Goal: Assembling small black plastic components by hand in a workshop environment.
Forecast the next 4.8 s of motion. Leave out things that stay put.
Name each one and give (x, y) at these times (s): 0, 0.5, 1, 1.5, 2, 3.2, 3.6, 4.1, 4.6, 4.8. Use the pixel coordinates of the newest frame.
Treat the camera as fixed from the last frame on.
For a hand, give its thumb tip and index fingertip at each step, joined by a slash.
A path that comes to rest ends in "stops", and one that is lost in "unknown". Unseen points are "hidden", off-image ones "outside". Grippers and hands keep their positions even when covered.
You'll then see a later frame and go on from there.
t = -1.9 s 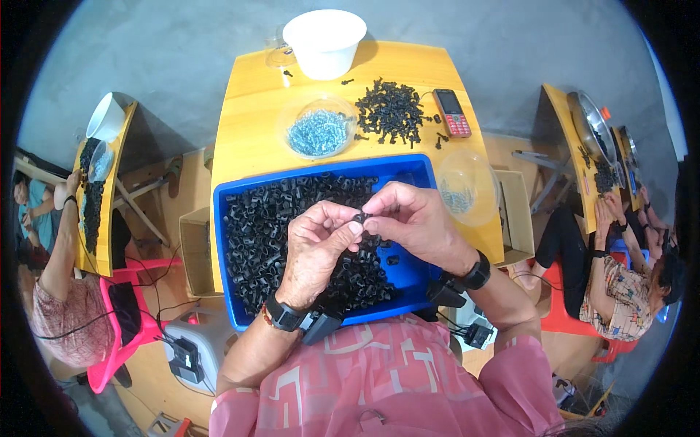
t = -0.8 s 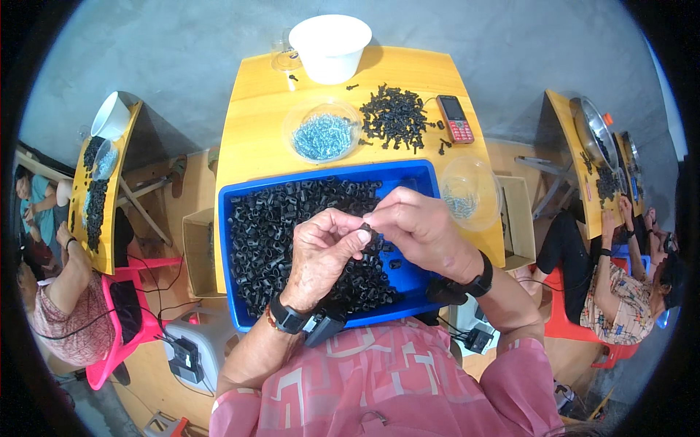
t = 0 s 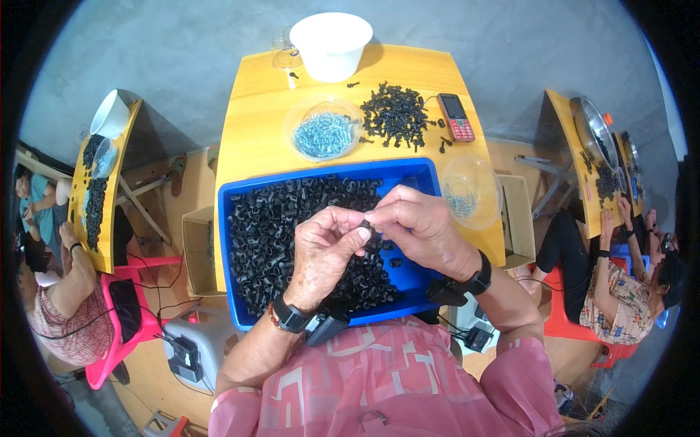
small black plastic clip: (365, 225) (367, 226) (367, 225) (362, 223) (372, 226) (379, 233) (376, 234) (372, 220) (362, 215) (366, 214)
left hand: (367, 230)/(363, 221) (367, 232)/(365, 224) (368, 232)/(366, 222) (365, 227)/(364, 219) (366, 226)/(364, 222) (377, 243)/(375, 245) (376, 243)/(375, 245) (368, 227)/(370, 226) (359, 219)/(363, 221) (360, 220)/(364, 223)
right hand: (379, 225)/(375, 219) (382, 226)/(375, 220) (379, 224)/(376, 220) (378, 228)/(369, 218) (369, 244)/(381, 223) (383, 252)/(382, 225) (382, 257)/(379, 228) (370, 241)/(374, 214) (361, 230)/(367, 210) (364, 234)/(366, 210)

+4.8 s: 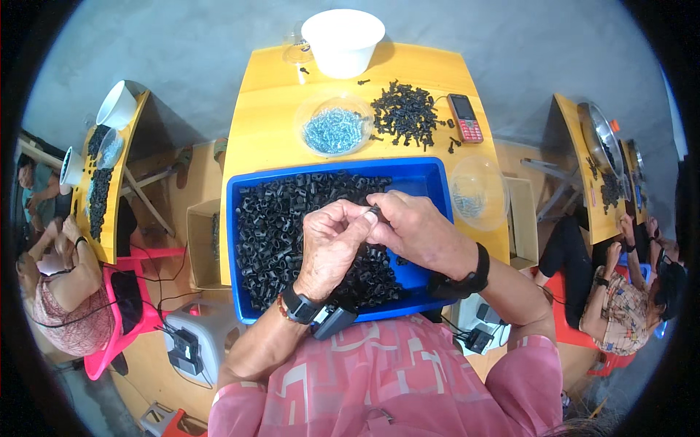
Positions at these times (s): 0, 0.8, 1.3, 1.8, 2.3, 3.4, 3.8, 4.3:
left hand: (369, 216)/(373, 219) (370, 218)/(377, 215) (364, 215)/(367, 207) (363, 213)/(366, 207) (366, 216)/(368, 208) (369, 218)/(371, 212) (371, 218)/(372, 213) (373, 222)/(375, 223)
right hand: (373, 231)/(376, 207) (379, 240)/(372, 204) (388, 214)/(372, 196) (387, 207)/(382, 195) (388, 212)/(374, 203) (383, 216)/(379, 207) (377, 234)/(385, 212) (378, 233)/(392, 220)

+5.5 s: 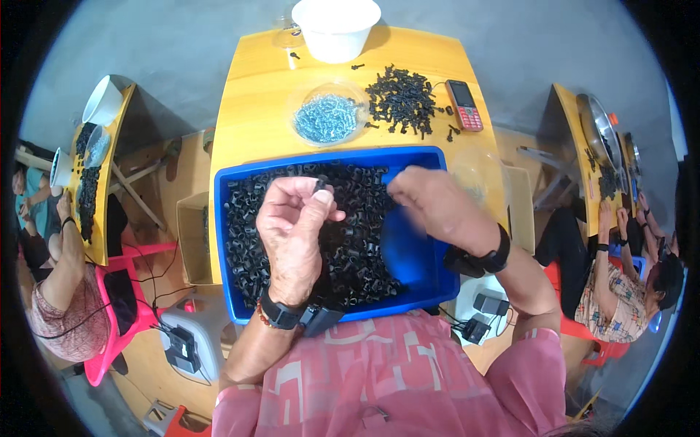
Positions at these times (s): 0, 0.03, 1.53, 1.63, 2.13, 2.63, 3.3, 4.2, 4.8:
small black plastic clip: hidden hidden (392, 242) (378, 231) (365, 220) (366, 221) (366, 219) (367, 216) (369, 214)
tiny silver metal spring: hidden hidden hidden hidden hidden hidden (444, 173) (410, 185) (403, 190)
left hand: (323, 191)/(317, 187) (320, 192)/(311, 187) (382, 243)/(377, 235) (378, 229)/(375, 221) (362, 219)/(365, 211) stops
right hand: (399, 196)/(396, 184) (401, 206)/(398, 197) (413, 242)/(414, 231) (442, 207)/(442, 197) (460, 177)/(461, 178) (464, 177)/(467, 179) (450, 177)/(443, 169) (420, 185)/(415, 178) (409, 190)/(404, 184)

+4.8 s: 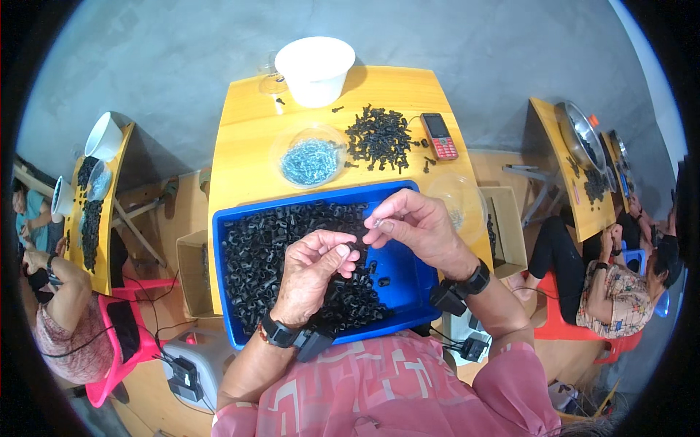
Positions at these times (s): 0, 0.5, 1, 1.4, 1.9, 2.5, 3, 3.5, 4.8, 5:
small black plastic clip: (350, 247) (349, 246) (347, 242) (348, 242) (348, 241) (349, 241) (348, 241) (349, 243) (337, 237) (343, 239)
tiny silver metal spring: (377, 223) (370, 225) (362, 230) (357, 234) (358, 235) (362, 229) (352, 235) hidden hidden (365, 224)
right hand: (383, 223)/(378, 218) (375, 227)/(375, 221) (368, 232)/(364, 221) (365, 234)/(355, 215) (369, 234)/(356, 217) (366, 231)/(360, 220) (359, 237)/(353, 229) (361, 244)/(353, 236) (378, 241)/(376, 235) (369, 231)/(364, 223)

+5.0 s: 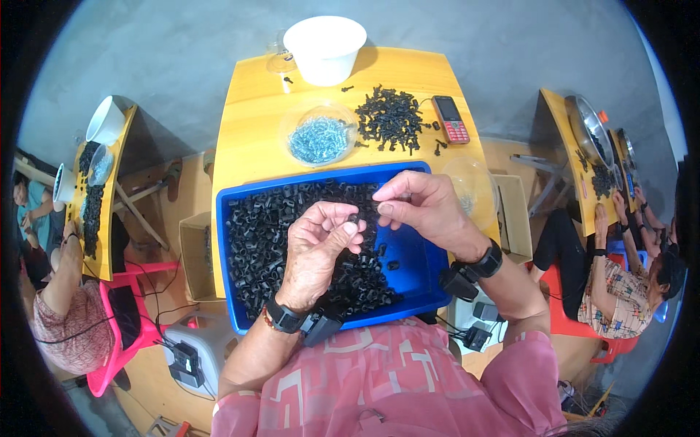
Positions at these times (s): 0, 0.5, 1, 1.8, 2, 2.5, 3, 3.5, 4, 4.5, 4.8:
tiny silver metal spring: (377, 204) (357, 213) (356, 216) hidden hidden hidden hidden hidden hidden hidden hidden
left hand: (352, 223)/(352, 210) (352, 225)/(351, 215) (352, 226)/(350, 215) (359, 227)/(358, 221) (361, 226)/(361, 221) (361, 229)/(360, 226) (360, 228)/(358, 224) (360, 226)/(359, 225) (354, 224)/(356, 225) (358, 227)/(359, 230) (360, 230)/(359, 234)
right hand: (381, 212)/(376, 204) (364, 216)/(363, 208) (363, 221)/(360, 211) (363, 241)/(373, 223) (366, 238)/(370, 216) (363, 237)/(366, 214) (358, 235)/(360, 209) (360, 240)/(359, 209) (361, 243)/(366, 218) (361, 238)/(372, 223) (361, 241)/(371, 226)

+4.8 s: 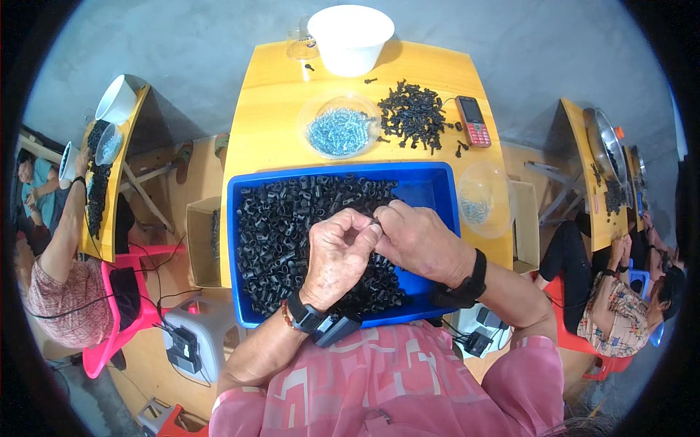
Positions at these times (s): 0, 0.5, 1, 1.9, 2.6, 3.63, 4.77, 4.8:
small black plastic clip: (375, 223) (379, 226) (341, 198) hidden hidden hidden hidden hidden
small black plastic clip: hidden hidden hidden (396, 211) (385, 244) (379, 231) (379, 225) (379, 225)
left hand: (376, 228)/(375, 233) (379, 233)/(378, 235) (336, 203)/(342, 208) (178, 231)/(176, 223) (383, 242)/(377, 236) (377, 231)/(380, 227) (378, 226)/(381, 217) (377, 225)/(382, 217)
right hand: (376, 240)/(387, 226) (380, 243)/(389, 229) (410, 201)/(410, 186) (405, 219)/(399, 205) (393, 254)/(401, 241) (460, 195)/(461, 197) (408, 210)/(406, 205) (406, 212)/(405, 207)

